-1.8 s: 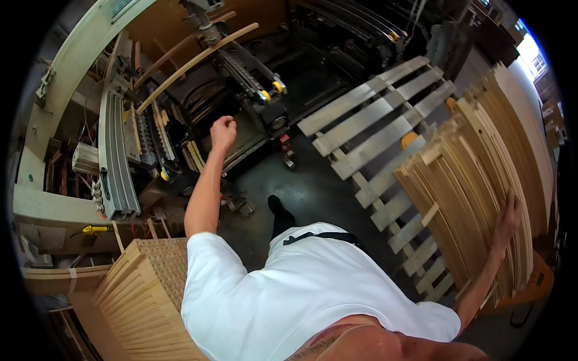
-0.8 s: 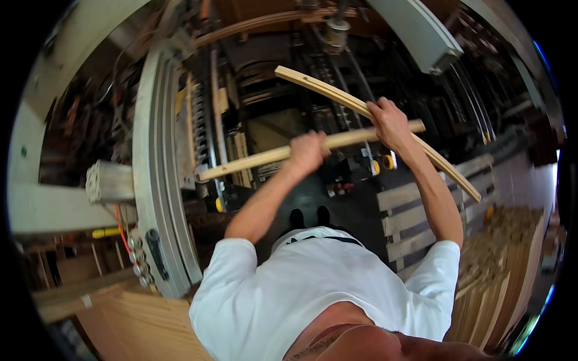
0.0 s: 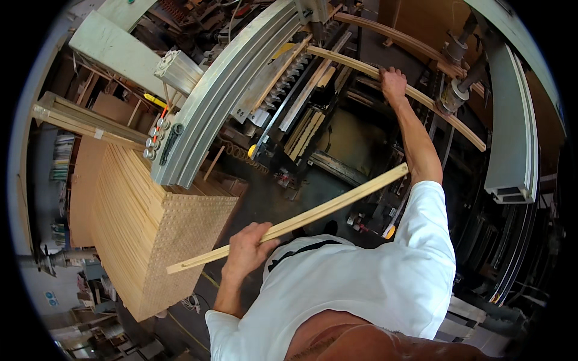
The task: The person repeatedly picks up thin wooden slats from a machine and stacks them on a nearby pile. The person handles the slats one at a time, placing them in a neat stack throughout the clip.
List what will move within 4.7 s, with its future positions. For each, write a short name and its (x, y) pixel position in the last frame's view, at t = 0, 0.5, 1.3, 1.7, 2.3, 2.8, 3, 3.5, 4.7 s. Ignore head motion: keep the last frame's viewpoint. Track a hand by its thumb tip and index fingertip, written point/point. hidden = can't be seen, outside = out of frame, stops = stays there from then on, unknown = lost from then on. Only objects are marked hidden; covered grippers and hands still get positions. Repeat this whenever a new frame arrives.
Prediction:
curved grooved wooden slat: (284, 227) (233, 223) (128, 208) (134, 172) (127, 175) (137, 160) (129, 166) (129, 166) hidden
left hand: (277, 242)/(271, 226) (225, 257)/(215, 242) (116, 187)/(117, 194) (127, 153)/(131, 160) (128, 145)/(128, 151) (126, 141)/(129, 151) (113, 138)/(112, 141) (197, 220)/(198, 215) (318, 301)/(326, 294)
right hand: (384, 76)/(383, 72) (381, 73)/(381, 70) (311, 142)/(310, 128) (265, 223)/(265, 209) (169, 210)/(174, 173) (187, 218)/(203, 182) (236, 232)/(257, 212) (314, 296)/(329, 289) outside

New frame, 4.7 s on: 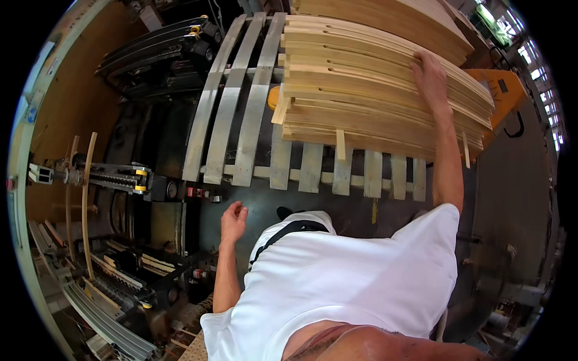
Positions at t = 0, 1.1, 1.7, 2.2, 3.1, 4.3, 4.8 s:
curved grooved wooden slat: (86, 203) (85, 212) (118, 272) (114, 282) outside outside hidden
curved grooved wooden slat: (406, 56) (141, 153) (94, 210) (87, 209) stops
left hand: (245, 209)/(240, 203) (97, 208)/(87, 209) (153, 250)/(147, 250) (162, 275)/(158, 280) outside outside (153, 312)/(143, 307)
right hand: (414, 62)/(418, 53) (131, 157)/(116, 157) (98, 220)/(94, 226) (91, 219)/(89, 219) (89, 220)/(85, 216) (208, 263)/(201, 261) (213, 260)/(196, 253)

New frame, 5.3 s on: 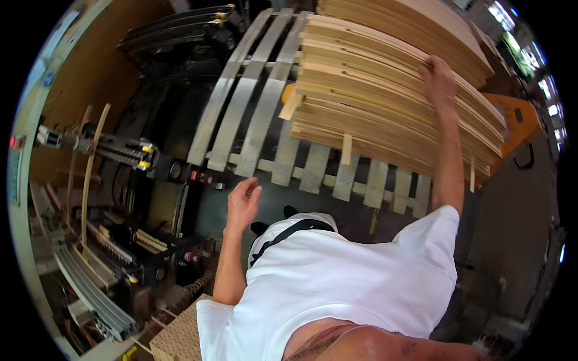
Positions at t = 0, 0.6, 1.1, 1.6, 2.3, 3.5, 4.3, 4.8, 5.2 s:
curved grooved wooden slat: (87, 176) (87, 176) (92, 181) (120, 194) (133, 226) (144, 312) outside outside outside
curved grooved wooden slat: (420, 59) (361, 18) (156, 121) (111, 141) (90, 176) (87, 184) (74, 223) stops
left hand: (259, 188)/(255, 180) (147, 195)/(145, 193) (99, 178)/(88, 175) (130, 196)/(125, 194) (146, 219)/(143, 221) (174, 322)/(165, 324) outside outside outside
right hand: (423, 67)/(428, 61) (364, 29)/(339, 8) (163, 128)/(141, 121) (119, 157)/(111, 156) (95, 189)/(93, 191) (92, 196)/(89, 192) (195, 309)/(190, 314) (200, 311)/(194, 313) (193, 343)/(188, 345)

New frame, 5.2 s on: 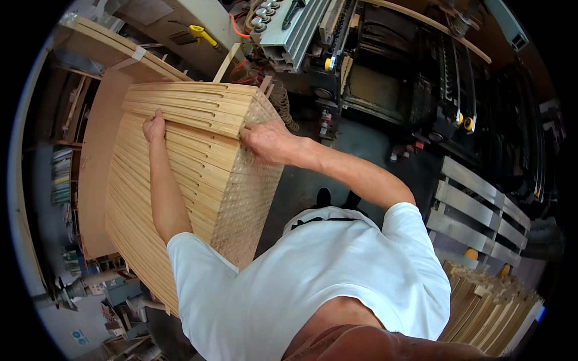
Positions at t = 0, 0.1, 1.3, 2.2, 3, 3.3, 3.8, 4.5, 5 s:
curved grooved wooden slat: (176, 125) (197, 108) hidden hidden hidden hidden hidden hidden hidden
curved grooved wooden slat: (433, 23) (433, 23) (433, 23) (431, 22) (445, 61) (453, 72) (448, 71) (456, 73) (448, 91)
curved grooved wooden slat: hidden hidden outside (502, 218) (465, 69) (434, 43) (428, 24) stops
left hand: (161, 106)/(153, 116) (176, 91)/(174, 98) (425, 164)/(426, 159) (414, 28)/(413, 13) (417, 120)/(417, 111) (415, 128)/(413, 117) (412, 125)/(407, 113) (417, 123)/(413, 112) (412, 126)/(410, 115)
right hand: (257, 148)/(253, 140) (279, 143)/(277, 133) outside (501, 179)/(505, 176) (444, 57)/(440, 47) (410, 33)/(403, 25) (408, 18)/(402, 13) (404, 16)/(399, 13) (399, 20)/(395, 14)

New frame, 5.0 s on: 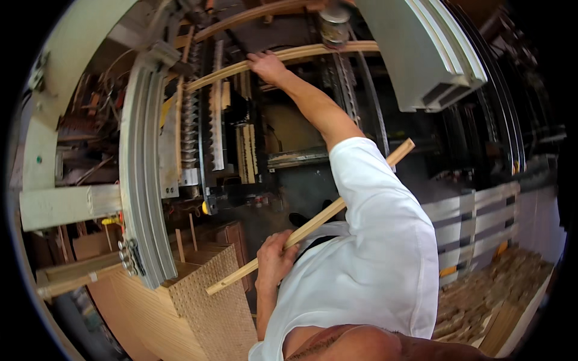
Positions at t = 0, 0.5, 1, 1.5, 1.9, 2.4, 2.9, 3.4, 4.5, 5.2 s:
curved grooved wooden slat: (303, 231) (313, 225) (293, 237) (279, 260) (241, 307) outside (145, 311) (146, 329) hidden hidden
curved grooved wooden slat: (289, 54) (286, 55) (291, 53) (291, 53) (291, 51) (296, 43) stops
left hand: (297, 246)/(292, 233) (297, 243)/(292, 230) (300, 243)/(295, 229) (300, 255)/(293, 241) (247, 319)/(237, 308) outside (133, 292)/(139, 296) (132, 283)/(135, 285) outside (377, 282)/(380, 277)
right hand: (259, 69)/(252, 64) (258, 70)/(254, 65) (257, 68)/(255, 64) (258, 66)/(254, 63) (259, 66)/(253, 61) (229, 202)/(219, 198) (233, 304)/(224, 302) (197, 317)/(193, 310) (312, 347)/(317, 342) outside

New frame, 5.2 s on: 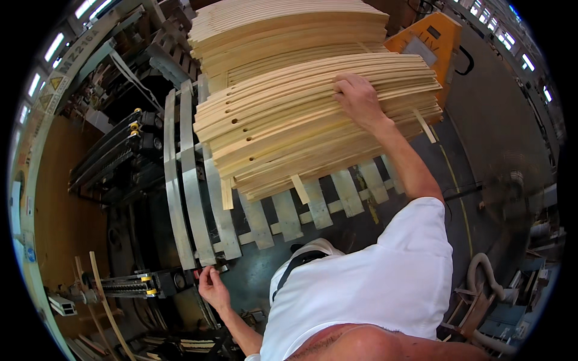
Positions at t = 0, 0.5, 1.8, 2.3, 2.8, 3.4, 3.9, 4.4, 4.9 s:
curved grooved wooden slat: (107, 309) (107, 309) (107, 309) (118, 314) (178, 329) (189, 349) (194, 360) outside outside
curved grooved wooden slat: (330, 83) (220, 138) (182, 285) (162, 295) (115, 314) (112, 321) (113, 321) (113, 319) (113, 342)
left hand: (212, 269)/(211, 265) (163, 309)/(162, 306) (120, 306)/(118, 307) (122, 312)/(116, 315) (173, 313)/(172, 315) (188, 339)/(191, 343) (202, 356)/(206, 360) outside outside
right hand: (338, 94)/(337, 86) (210, 154)/(187, 147) (185, 285)/(186, 276) (163, 298)/(159, 290) (122, 319)/(119, 320) (123, 328)/(121, 330) (123, 328)/(121, 331) (122, 331)/(119, 331) outside

